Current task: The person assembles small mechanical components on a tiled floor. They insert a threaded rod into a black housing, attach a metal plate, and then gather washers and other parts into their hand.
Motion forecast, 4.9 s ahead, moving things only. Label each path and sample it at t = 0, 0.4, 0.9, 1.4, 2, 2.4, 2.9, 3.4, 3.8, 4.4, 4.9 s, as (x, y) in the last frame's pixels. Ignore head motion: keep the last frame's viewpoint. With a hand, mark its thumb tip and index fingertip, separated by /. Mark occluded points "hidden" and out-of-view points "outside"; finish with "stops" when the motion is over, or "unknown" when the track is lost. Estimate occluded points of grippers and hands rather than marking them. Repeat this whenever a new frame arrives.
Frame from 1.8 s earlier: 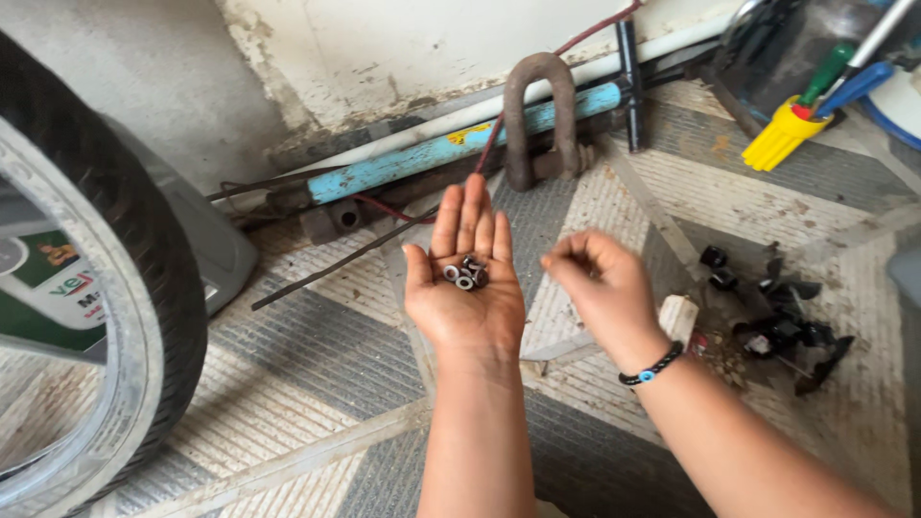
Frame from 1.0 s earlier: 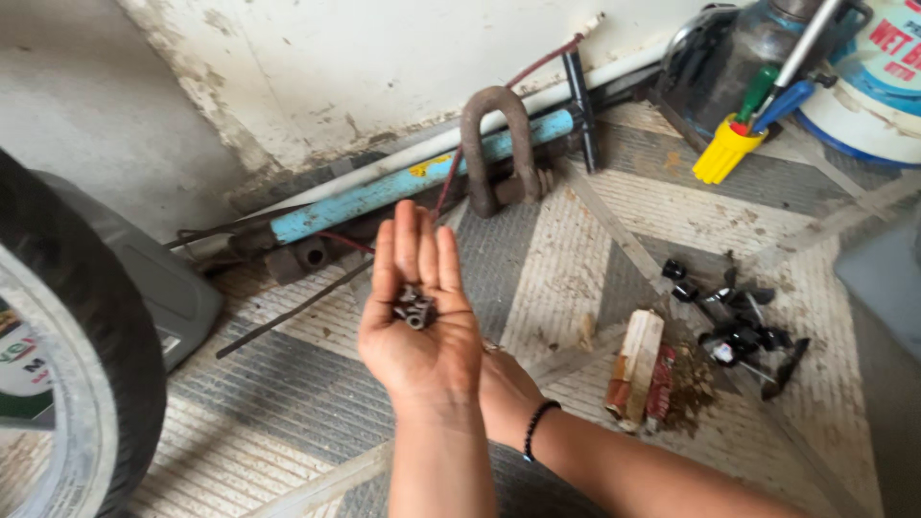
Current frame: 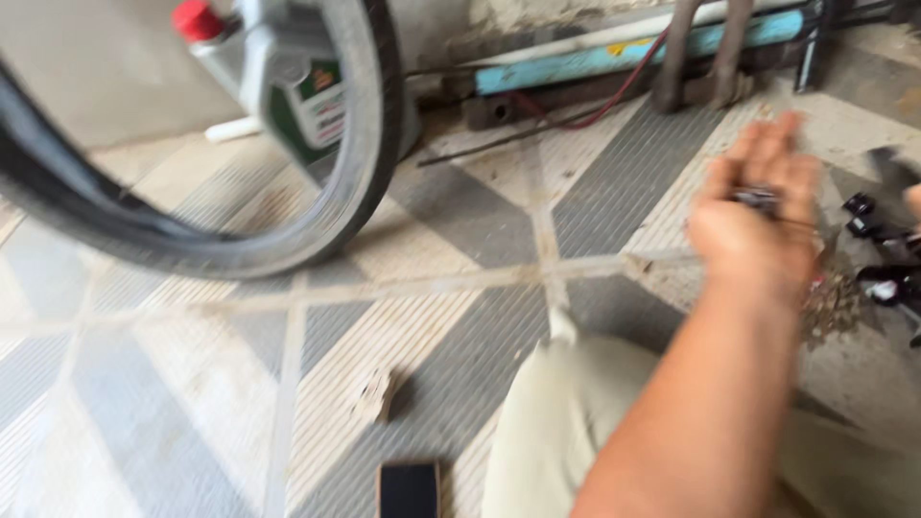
square metal plate: hidden (820, 265) (710, 222) (703, 208) (687, 210) (688, 219) (650, 209) (582, 182) (610, 196) (709, 225) (720, 233)
small white and orange carton: (745, 282) (745, 282) (745, 282) (745, 282) (714, 294) (691, 293) (691, 293) (691, 293) (722, 278) (743, 286) (743, 286)
left hand: (715, 166)/(760, 128) (777, 235)/(837, 209) (664, 192)/(732, 155) (662, 183)/(722, 155) (644, 179)/(708, 149) (648, 190)/(711, 159) (611, 187)/(667, 148) (547, 173)/(588, 124) (575, 175)/(615, 137) (676, 192)/(733, 172) (691, 195)/(751, 180)
right hand: (834, 259)/(837, 243) (852, 312)/(858, 282) outside/(906, 286) (851, 329)/(852, 319) (724, 349)/(711, 308) (818, 348)/(803, 327) (786, 346)/(771, 328) (716, 333)/(726, 325) (691, 327)/(693, 327) (836, 319)/(837, 291) (890, 328)/(903, 310)

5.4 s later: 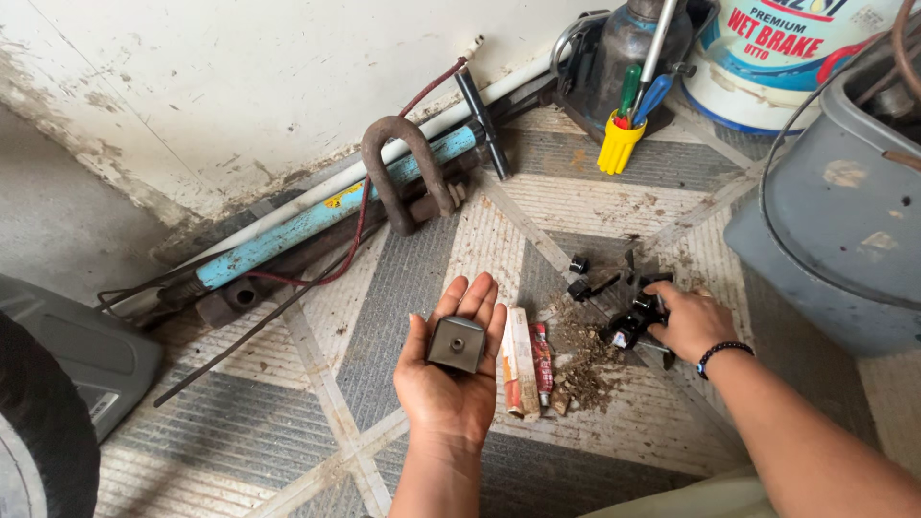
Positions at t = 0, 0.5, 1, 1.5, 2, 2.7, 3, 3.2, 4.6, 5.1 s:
bolt with black housing and plate: (651, 285) (678, 250) (469, 347) (475, 363) (483, 369) (466, 372) (471, 372) (463, 375) (530, 386) (536, 397)
bolt with black housing and plate: hidden (698, 290) (508, 312) (527, 313) (512, 390) (502, 384) (504, 379) (510, 381) (516, 356) (500, 370)
left hand: (411, 319)/(462, 280) (422, 318)/(477, 282) (438, 328)/(484, 296) (428, 346)/(482, 316) (440, 341)/(484, 315) (402, 332)/(448, 305) (397, 330)/(445, 302) (403, 328)/(451, 300) (455, 335)/(504, 318) (454, 327)/(514, 311)
right hand: (651, 331)/(650, 293) (682, 271)/(683, 257) (503, 331)/(491, 304) (528, 307)/(511, 290) (494, 356)/(495, 332) (520, 400)/(505, 348) (521, 382)/(504, 358) (534, 361)/(513, 362) (579, 295)/(560, 290) (570, 290)/(573, 272)

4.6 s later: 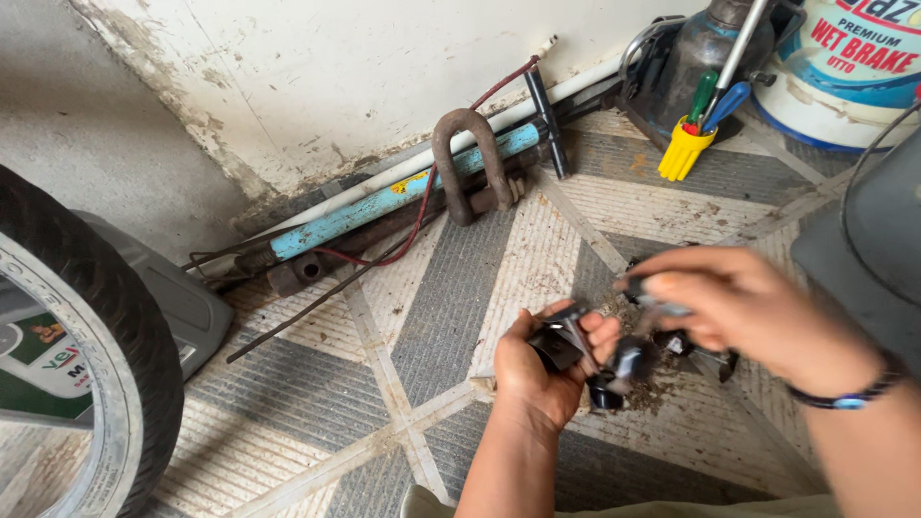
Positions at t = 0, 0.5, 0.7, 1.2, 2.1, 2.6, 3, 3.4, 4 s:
bolt with black housing and plate: (593, 371) (599, 381) (600, 381) (590, 379) (606, 407) (594, 393) stops
bolt with black housing and plate: (578, 342) (562, 354) (558, 353) (548, 351) (557, 356) (544, 346) stops
bolt with black housing and plate: (692, 331) (692, 331) (692, 331) (664, 340) (616, 354) (592, 329) stops
left hand: (519, 318)/(570, 305) (520, 309)/(581, 299) (512, 316)/(582, 300) (500, 316)/(570, 299) (525, 319)/(596, 311) (508, 313)/(583, 304) (507, 315)/(586, 308) (504, 318)/(583, 307) (501, 322)/(577, 310)
right hand: (657, 285)/(634, 281) (646, 280)/(648, 265) (695, 284)/(709, 279) (655, 335)/(661, 314) (607, 332)/(594, 303) (679, 333)/(705, 324) (687, 310)/(710, 312) (693, 319)/(684, 296) (640, 310)/(644, 298)

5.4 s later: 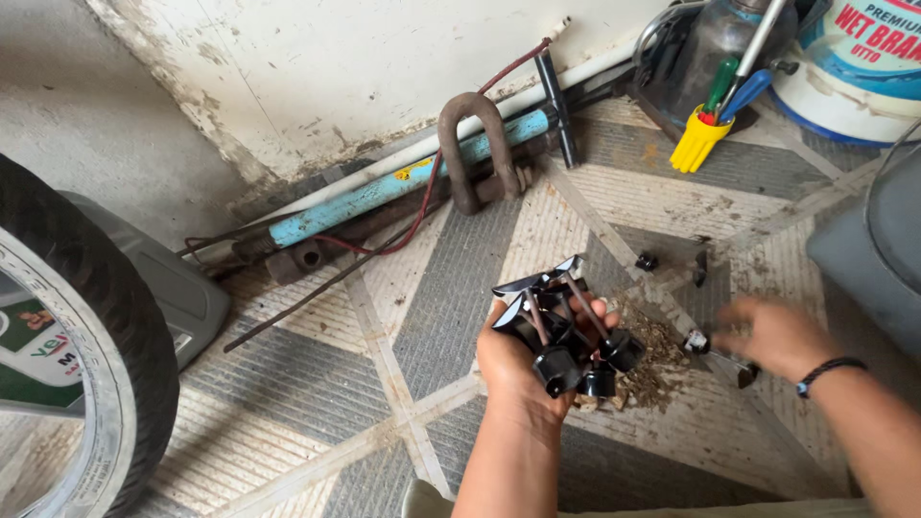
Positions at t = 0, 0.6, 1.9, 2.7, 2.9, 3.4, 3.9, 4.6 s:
bolt with black housing and plate: (591, 312) (592, 317) hidden (608, 329) (605, 327) (610, 333) (641, 369) hidden
bolt with black housing and plate: (540, 325) (545, 328) (566, 321) (551, 319) (550, 317) (552, 320) hidden hidden
bolt with white-labelled black housing: (721, 355) (698, 296) (614, 332) (589, 339) (587, 335) (591, 340) (613, 367) (633, 398)
bolt with black housing and plate: (673, 265) (673, 265) (673, 265) (673, 265) (674, 262) (671, 254) (545, 357) (562, 357)
left hand: (502, 307)/(569, 287) (507, 309)/(577, 293) (532, 313)/(579, 292) (514, 316)/(583, 293) (512, 312)/(582, 288) (513, 317)/(579, 290) (526, 324)/(593, 298) (530, 324)/(582, 297)
right hand: (710, 339)/(719, 316) (682, 298)/(699, 306) (640, 348)/(599, 326) (690, 278)/(713, 265) (689, 274)/(703, 282) (696, 242)/(685, 229) (597, 331)/(581, 291) (571, 346)/(567, 279)

